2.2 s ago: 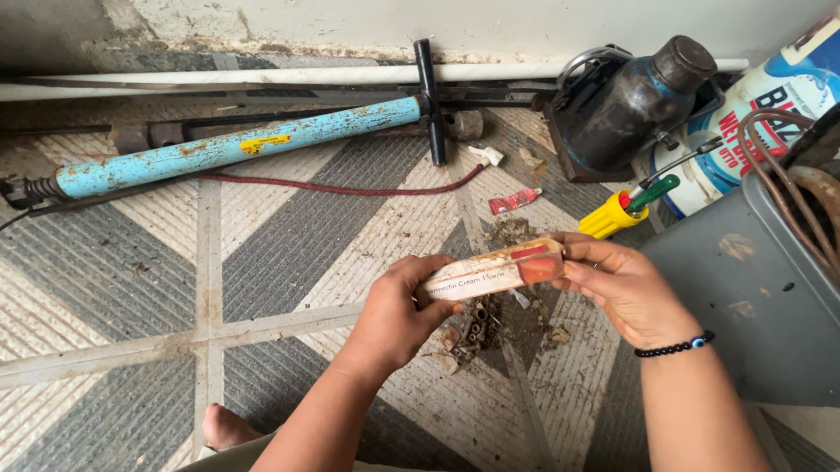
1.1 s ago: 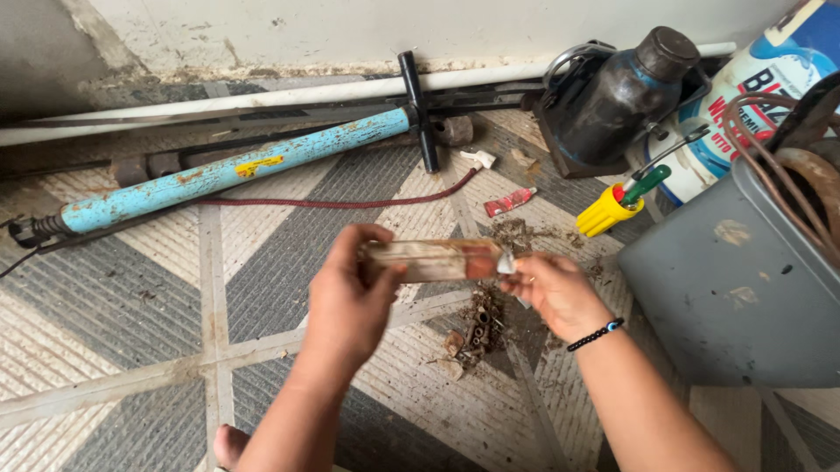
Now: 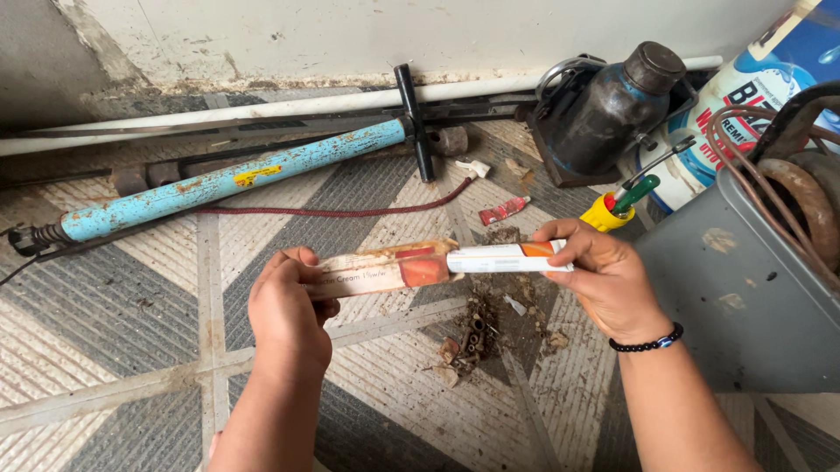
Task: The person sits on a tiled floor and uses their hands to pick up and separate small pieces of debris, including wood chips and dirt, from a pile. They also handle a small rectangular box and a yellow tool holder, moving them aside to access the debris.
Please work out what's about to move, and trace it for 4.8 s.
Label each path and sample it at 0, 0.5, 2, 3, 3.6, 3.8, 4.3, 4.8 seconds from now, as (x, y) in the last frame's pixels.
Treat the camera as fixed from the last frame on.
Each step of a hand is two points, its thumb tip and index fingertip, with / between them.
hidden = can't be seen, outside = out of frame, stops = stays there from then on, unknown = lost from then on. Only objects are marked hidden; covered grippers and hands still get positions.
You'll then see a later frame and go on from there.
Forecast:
stained rectangular cream box: (377, 271) (372, 273) (369, 271) (472, 214) (489, 179) stops
white and orange cream tube: (509, 257) (508, 259) (481, 259) hidden hidden hidden hidden hidden
small white plastic nozzle: (514, 304) (514, 304) (514, 304) (514, 304) (514, 304) (514, 304) (516, 297) (493, 264)
left hand: (305, 273)/(312, 262) (297, 273)/(300, 264) (293, 275)/(299, 266) (386, 280)/(403, 276) (384, 277)/(399, 279) (385, 282)/(398, 281) (396, 277)/(408, 280) (393, 280)/(405, 282)
right hand: (552, 275)/(560, 264) (562, 276)/(571, 273) (499, 264)/(498, 248) (507, 214)/(508, 216) (494, 289)/(483, 259) (516, 317)/(513, 299) (519, 304)/(527, 297) (527, 246)/(536, 231)

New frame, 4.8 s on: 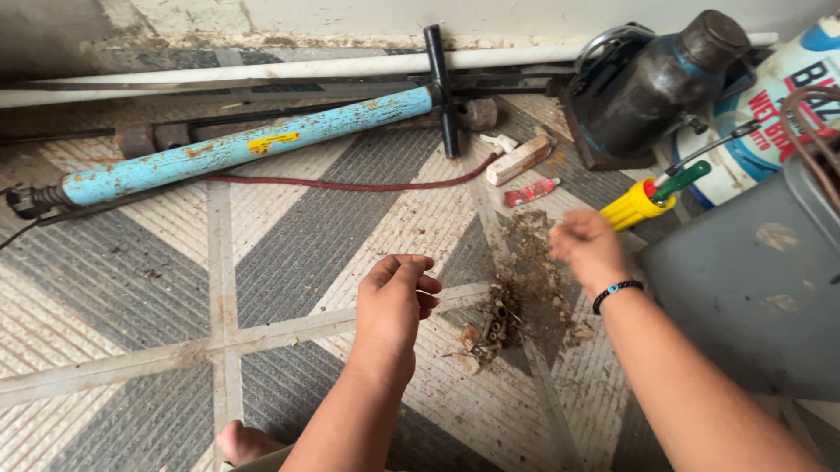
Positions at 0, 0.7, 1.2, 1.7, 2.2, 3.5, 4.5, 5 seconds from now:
small white plastic nozzle: (508, 245) (473, 186) stops
pile of debris and rusty hardware: (493, 323) (520, 277) (525, 261) (528, 274) (533, 279) stops
left hand: (418, 263)/(430, 265) (430, 271)/(440, 274) (451, 279)/(460, 286) (450, 284)/(456, 289) (452, 284)/(459, 288) (437, 272)/(481, 277) (436, 299)/(456, 302) (414, 295)/(437, 305)
right hand: (550, 232)/(559, 217) (533, 332)/(482, 303) (536, 269)/(535, 250) (528, 314)/(552, 287) (460, 343)/(457, 337) (526, 284)/(534, 268) (517, 279)/(511, 258) (489, 278)/(490, 267)

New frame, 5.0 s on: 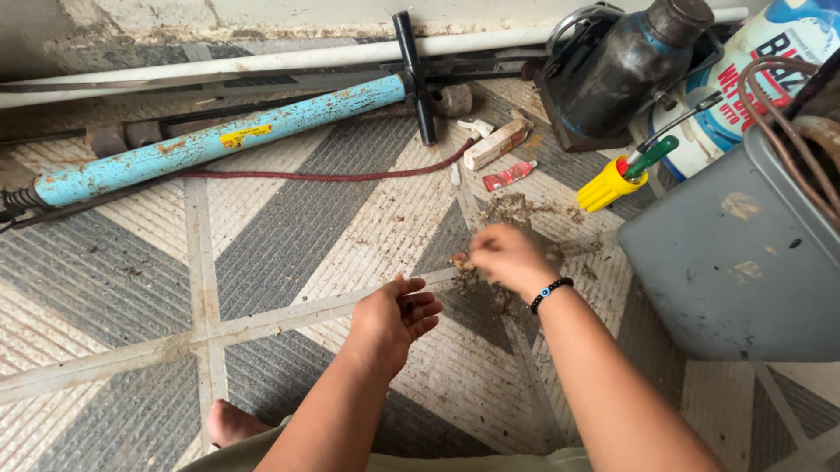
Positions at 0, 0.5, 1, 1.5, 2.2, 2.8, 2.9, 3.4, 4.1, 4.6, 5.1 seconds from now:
handful of rusty screws and bolts: (406, 308) (406, 307) (412, 321) (406, 305) (405, 292) (433, 263) (433, 259) (457, 317) (444, 321) (421, 315) (415, 320)
left hand: (397, 277)/(421, 286) (403, 283)/(416, 286) (426, 280)/(422, 283) (401, 293)/(426, 279) (402, 277)/(422, 270) (429, 241)/(442, 240) (428, 244)/(449, 241) (448, 297)/(464, 289) (441, 296)/(453, 290) (382, 280)/(434, 291) (389, 288)/(425, 301)
right hand: (472, 258)/(473, 248) (515, 255)/(518, 250) (506, 266)/(514, 255) (495, 247)/(490, 239) (486, 271)/(481, 271) (535, 291)/(526, 295) (556, 293)/(541, 307) (553, 379)/(531, 357) (530, 293)/(530, 285) (492, 299)/(502, 287) (487, 268)/(484, 255)

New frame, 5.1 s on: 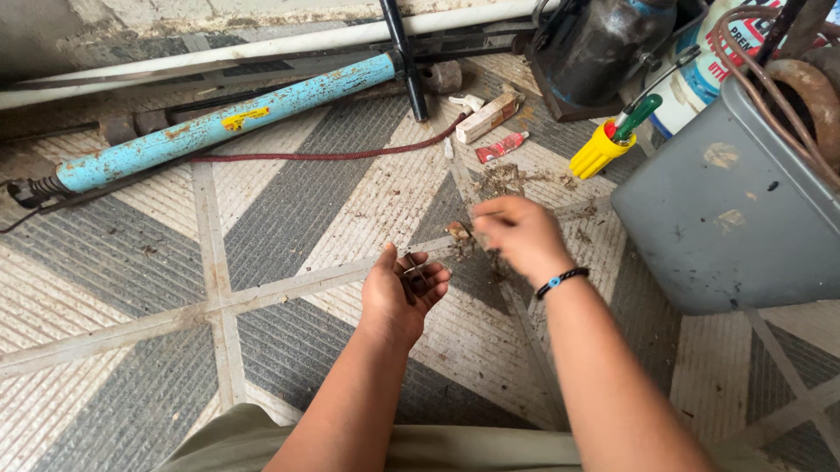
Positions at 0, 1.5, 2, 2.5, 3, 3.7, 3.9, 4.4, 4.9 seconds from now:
dark metal bolt: hidden hidden hidden hidden (432, 265) (430, 244) stops
left hand: (387, 249)/(421, 259) (402, 267)/(422, 276) (412, 287)/(416, 283) (421, 294)/(424, 287) (423, 259)/(432, 272) (419, 238)/(417, 252) (419, 237)/(414, 249) (424, 235)/(422, 266) (422, 235)/(420, 260)
right hand: (480, 226)/(477, 215) (502, 255)/(494, 249) (504, 259)/(503, 255) (495, 261)/(498, 253) (485, 249)/(486, 245) (444, 251)/(438, 235) (443, 250)/(438, 233) (449, 253)/(442, 234) (446, 243)/(441, 242)

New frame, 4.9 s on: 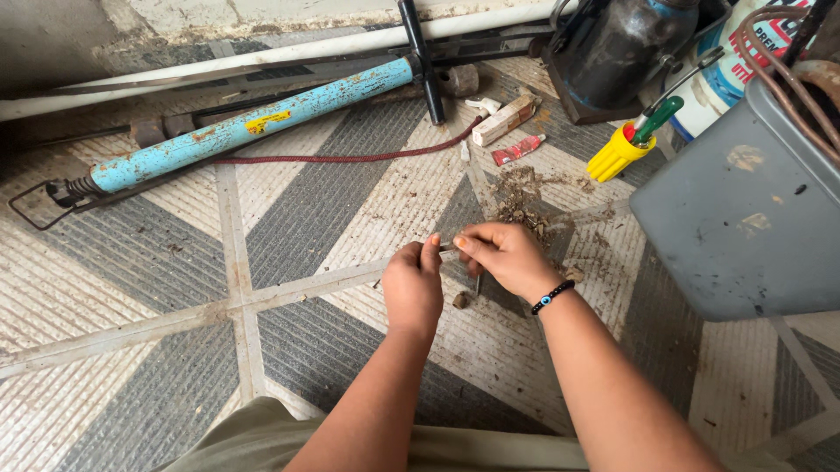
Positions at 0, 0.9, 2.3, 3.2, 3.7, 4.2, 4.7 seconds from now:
dark metal bolt: (448, 246) (446, 246) (435, 251) (433, 262) (422, 257) (435, 263) (428, 263)
left hand: (436, 236)/(433, 261) (433, 235)/(435, 262) (421, 245)/(422, 262) (416, 253)/(430, 280) (407, 254)/(423, 274) (418, 250)/(432, 277) (412, 251)/(425, 279)
right hand: (459, 245)/(455, 243) (456, 255)/(452, 235) (446, 255)/(441, 247) (440, 267)/(445, 261) (457, 272)/(447, 262) (444, 249)/(439, 253) (435, 252)/(440, 262)

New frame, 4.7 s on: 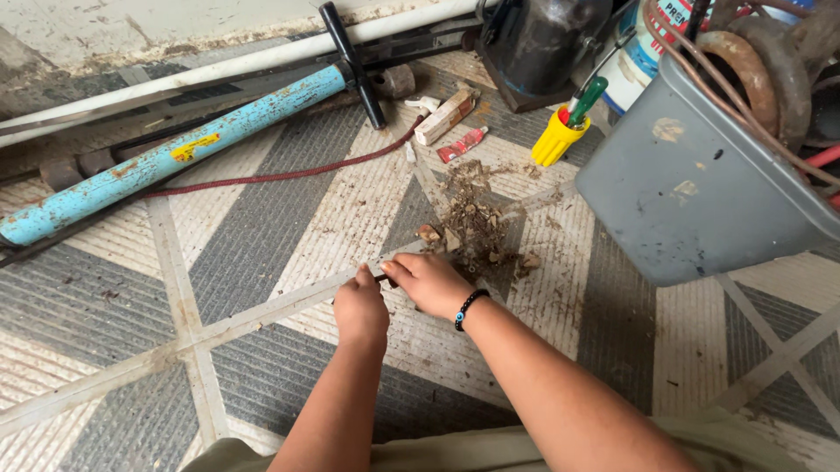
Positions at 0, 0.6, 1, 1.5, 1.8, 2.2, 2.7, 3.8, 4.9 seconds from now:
left hand: (364, 266)/(381, 292) (366, 262)/(387, 283) (364, 265)/(385, 283) (371, 261)/(383, 281) (365, 263)/(385, 281) (365, 260)/(384, 280) (365, 258)/(384, 280) (375, 255)/(394, 272) (376, 255)/(383, 274)
right hand: (385, 265)/(392, 274) (399, 272)/(394, 259) (397, 274)/(393, 267) (402, 249)/(407, 266) (401, 276)/(399, 262) (397, 277)/(395, 261) (399, 275)/(400, 260) (393, 256)/(396, 254) (394, 258)/(405, 269)

